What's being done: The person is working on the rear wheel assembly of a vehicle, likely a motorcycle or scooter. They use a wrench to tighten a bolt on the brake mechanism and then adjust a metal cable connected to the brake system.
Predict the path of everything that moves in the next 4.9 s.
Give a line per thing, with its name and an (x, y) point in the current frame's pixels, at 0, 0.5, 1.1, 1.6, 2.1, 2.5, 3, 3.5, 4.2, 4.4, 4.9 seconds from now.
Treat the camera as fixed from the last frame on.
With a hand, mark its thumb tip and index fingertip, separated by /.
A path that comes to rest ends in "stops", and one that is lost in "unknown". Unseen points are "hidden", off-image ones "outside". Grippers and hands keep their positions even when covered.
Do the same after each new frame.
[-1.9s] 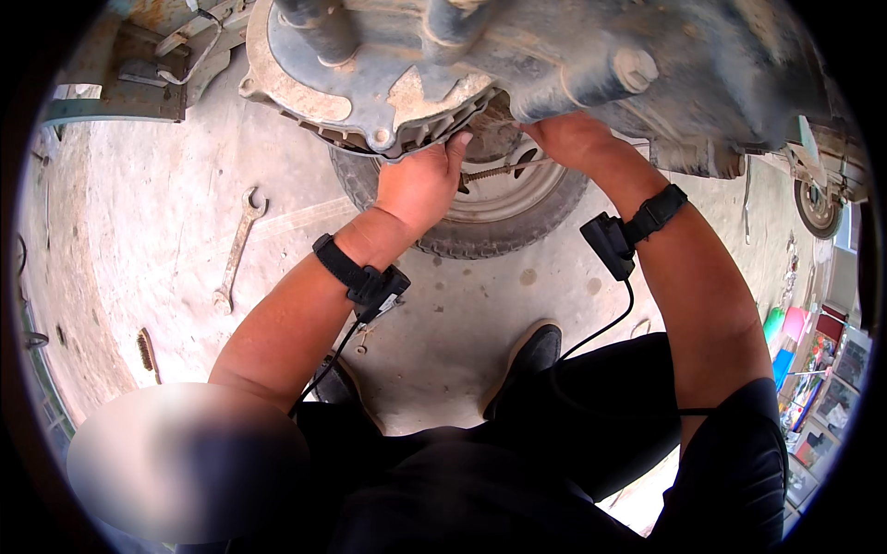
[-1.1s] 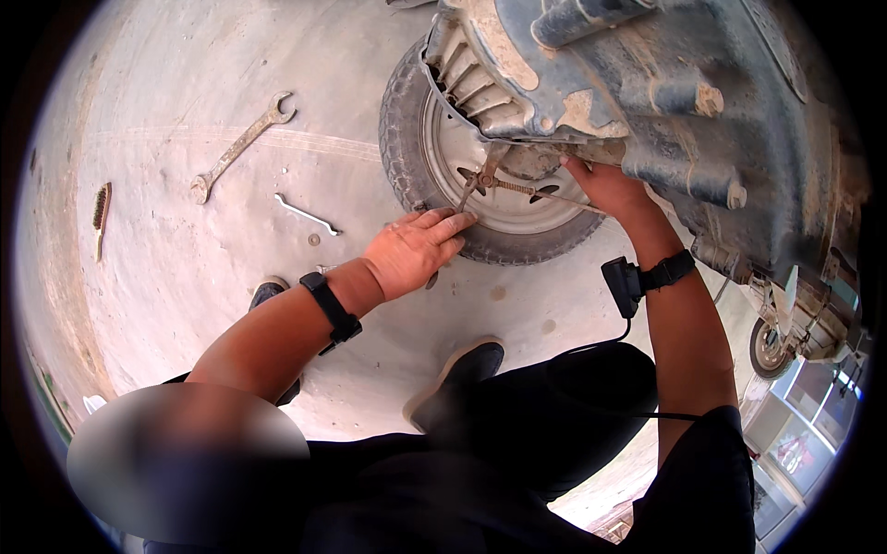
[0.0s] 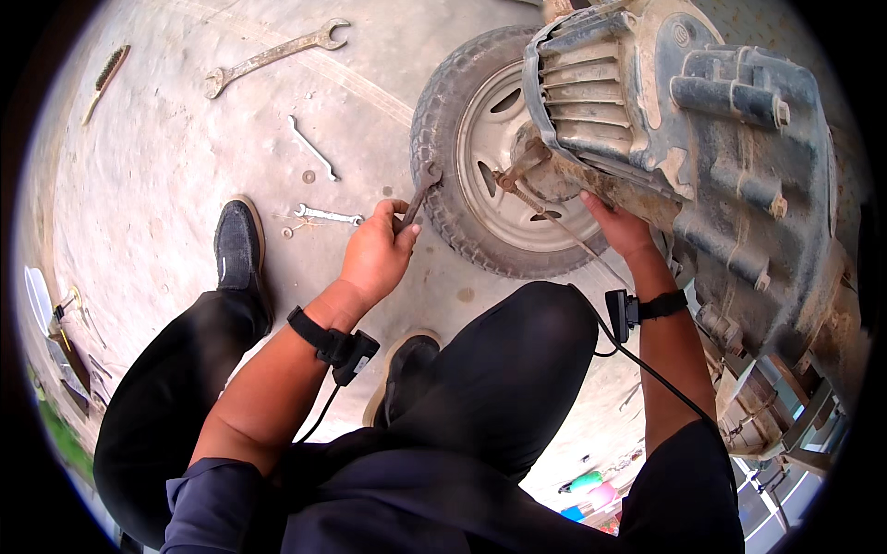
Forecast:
dark rusty open-end wrench: (410, 213) (483, 123) (490, 125) (490, 105) (482, 115) (498, 129) hidden hidden hidden hidden hidden
left hand: (410, 229)/(404, 212) (486, 223)/(491, 144) (507, 106)/(482, 122) (500, 65)/(491, 104) (499, 98)/(490, 110) (516, 105)/(511, 123) (536, 120)/(536, 108) (543, 124)/(546, 112) (552, 126)/(559, 113) (555, 126)/(562, 114) unknown

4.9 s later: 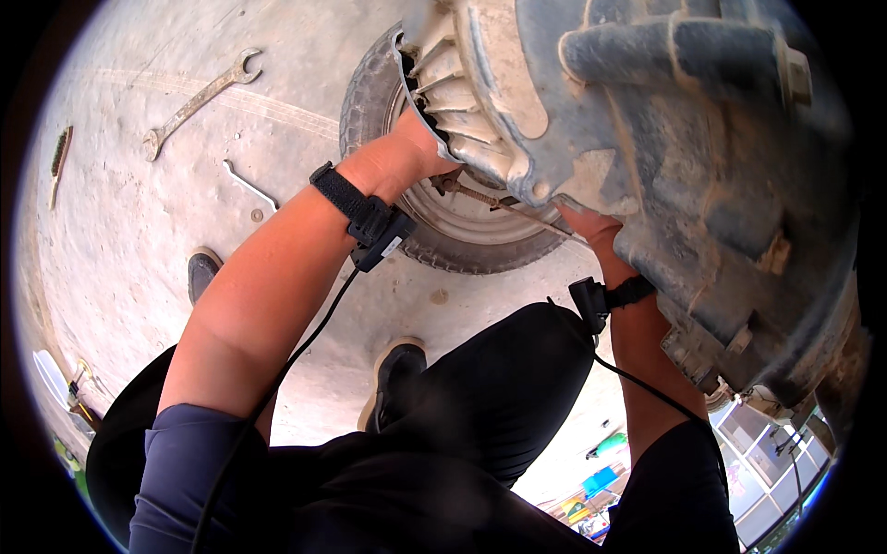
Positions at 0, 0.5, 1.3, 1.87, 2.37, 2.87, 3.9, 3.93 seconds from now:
dark rusty open-end wrench: hidden hidden (416, 231) (410, 126) hidden hidden hidden hidden

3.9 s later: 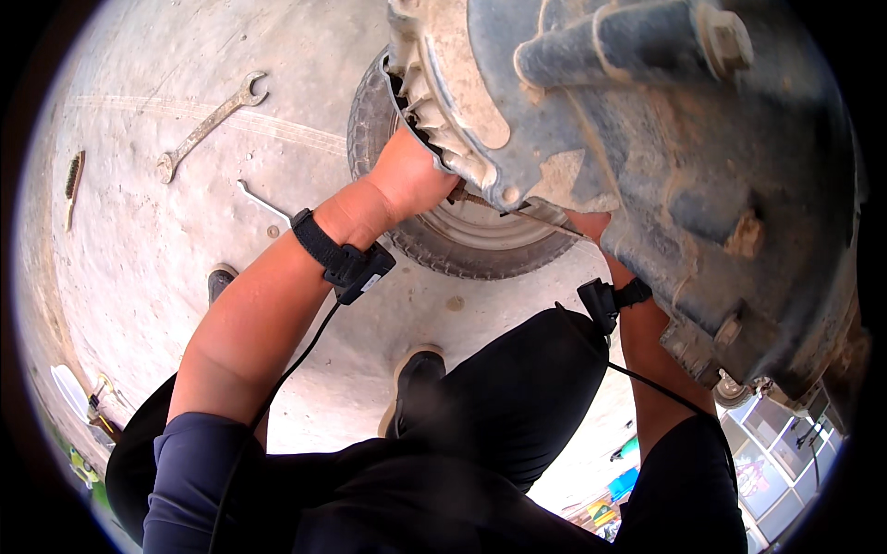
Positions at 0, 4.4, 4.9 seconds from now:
left hand: (466, 157)/(480, 136) (483, 136)/(503, 104) (491, 164)/(501, 139)

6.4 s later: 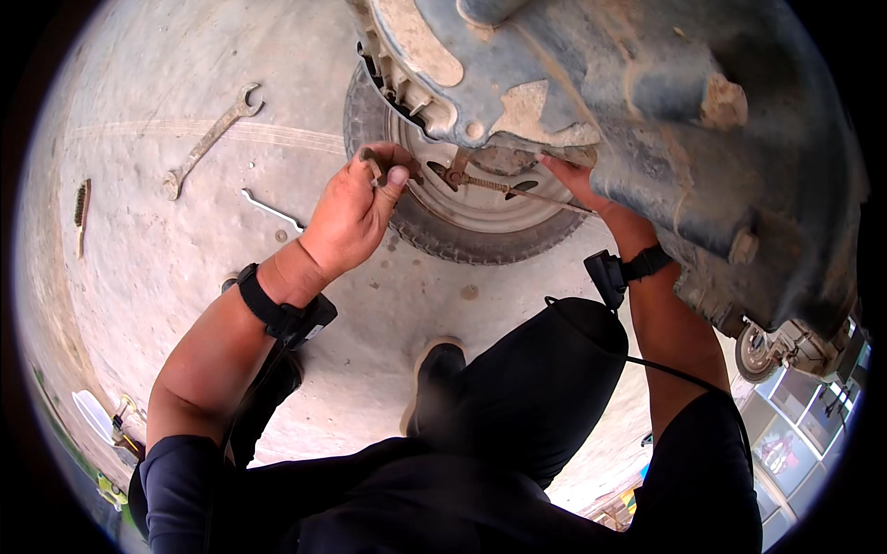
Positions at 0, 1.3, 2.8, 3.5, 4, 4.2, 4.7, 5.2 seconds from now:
dark rusty open-end wrench: (384, 169) hidden (405, 137) (443, 204) (467, 248) (475, 264) (408, 244) (93, 358)
left hand: (408, 177)/(409, 168) (443, 152)/(448, 142) (403, 110)/(408, 126) (439, 117)/(445, 97) (466, 156)/(472, 141) (476, 281)/(483, 269) (414, 263)/(415, 245) (102, 368)/(103, 376)

